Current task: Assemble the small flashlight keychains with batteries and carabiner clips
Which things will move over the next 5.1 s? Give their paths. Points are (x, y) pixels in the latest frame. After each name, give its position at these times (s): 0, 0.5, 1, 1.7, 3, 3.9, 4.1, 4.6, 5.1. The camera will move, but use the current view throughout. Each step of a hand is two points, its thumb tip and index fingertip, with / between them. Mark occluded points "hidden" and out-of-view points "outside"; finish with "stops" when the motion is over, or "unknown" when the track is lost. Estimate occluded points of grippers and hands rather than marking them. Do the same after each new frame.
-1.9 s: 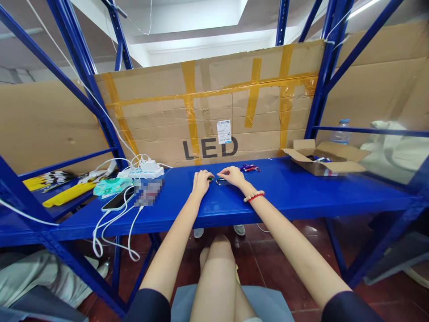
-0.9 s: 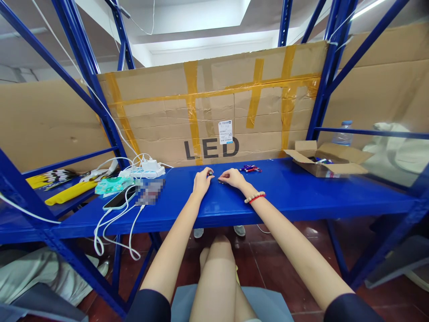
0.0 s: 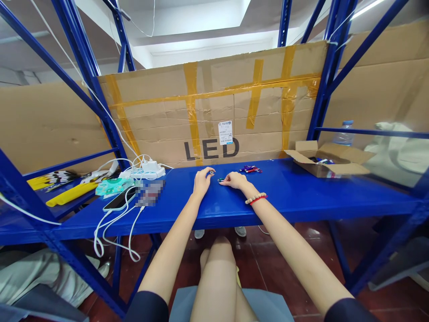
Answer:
right hand: (219, 184)/(224, 185) (215, 172)/(213, 172) (213, 175)/(212, 176) (217, 183)/(220, 181) (213, 172)/(213, 173) (213, 178)/(212, 178) (213, 178)/(211, 178) (218, 180)/(217, 178) (217, 182)/(217, 182)

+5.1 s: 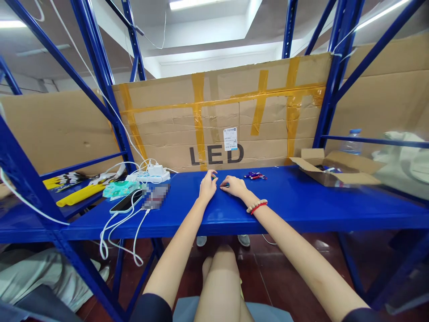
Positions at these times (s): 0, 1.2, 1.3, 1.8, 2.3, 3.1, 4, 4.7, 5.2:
left hand: (216, 178)/(217, 173) (214, 178)/(215, 173) (213, 177)/(214, 173) (217, 176)/(214, 171) (214, 174)/(215, 174) (217, 179)/(219, 178) (220, 181)/(219, 184) (217, 180)/(220, 179) (219, 179)/(222, 178)
right hand: (221, 187)/(221, 188) (218, 182)/(217, 184) (216, 184)/(216, 186) (215, 185)/(216, 187) (221, 174)/(219, 174) (232, 170)/(230, 171) (230, 186)/(231, 185) (220, 177)/(220, 177) (223, 172)/(223, 172)

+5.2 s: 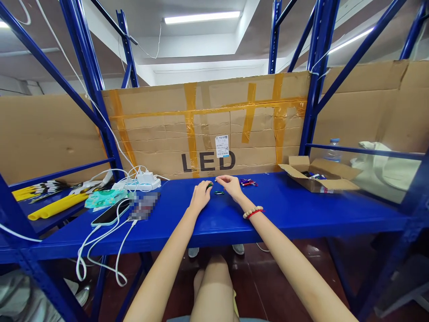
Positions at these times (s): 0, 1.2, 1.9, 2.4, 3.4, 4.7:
small green flashlight: (209, 186) (211, 190) (210, 189) (207, 195) (208, 194) (208, 199)
left hand: (211, 186)/(214, 185) (214, 189)/(220, 187) (213, 187)/(217, 185) (212, 194)/(214, 198) (210, 196)/(216, 193) (210, 200)/(210, 201)
right hand: (215, 179)/(215, 180) (215, 189)/(219, 190) (213, 185)/(216, 187) (210, 194)/(213, 193) (207, 192)/(216, 197) (211, 200)/(214, 200)

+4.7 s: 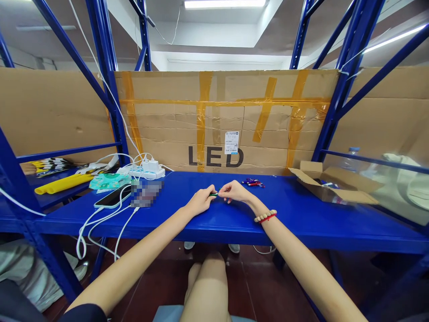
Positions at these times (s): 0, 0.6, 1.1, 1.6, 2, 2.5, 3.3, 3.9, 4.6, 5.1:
small green flashlight: (213, 194) (210, 190) (211, 193) (213, 194) (214, 195) (214, 194) (218, 192) (209, 186) (209, 187) (213, 189)
left hand: (215, 196)/(215, 196) (213, 190)/(216, 189) (215, 192)/(219, 192) (217, 195)/(215, 197) (218, 197)/(218, 198) (218, 196)/(217, 198) (218, 192)/(223, 191) (210, 186)/(211, 186) (214, 186)/(212, 187) (219, 190)/(217, 189)
right hand: (216, 196)/(219, 196) (214, 188)/(215, 189) (218, 192)/(219, 190) (218, 193)/(221, 193) (220, 196)/(223, 195) (219, 196)/(222, 196) (217, 197)/(221, 197) (211, 209)/(210, 204) (219, 196)/(216, 194) (221, 195)/(219, 193)

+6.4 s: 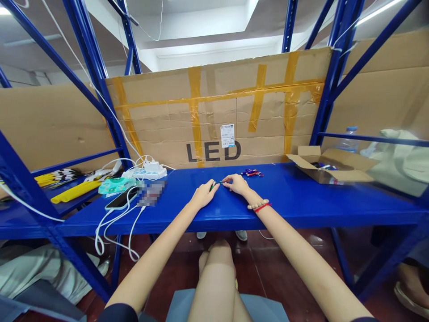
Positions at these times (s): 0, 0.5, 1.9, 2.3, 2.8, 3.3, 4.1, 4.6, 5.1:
right hand: (224, 184)/(222, 183) (226, 182)/(222, 180) (228, 181)/(225, 180) (226, 179)/(227, 179) (229, 183)/(228, 180) (219, 180)/(218, 177) (218, 179)/(215, 178) (218, 182)/(215, 183) (218, 183)/(217, 182)

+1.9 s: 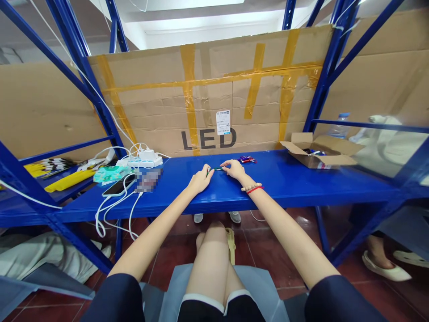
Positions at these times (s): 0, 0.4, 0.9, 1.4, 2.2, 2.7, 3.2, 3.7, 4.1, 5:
right hand: (223, 168)/(220, 166) (221, 165)/(222, 166) (224, 170)/(223, 167) (214, 166)/(213, 164) (214, 165)/(211, 164) (213, 167)/(210, 169) (213, 169)/(213, 169) (215, 172)/(216, 173) (215, 175)/(217, 177) (212, 172)/(213, 170)

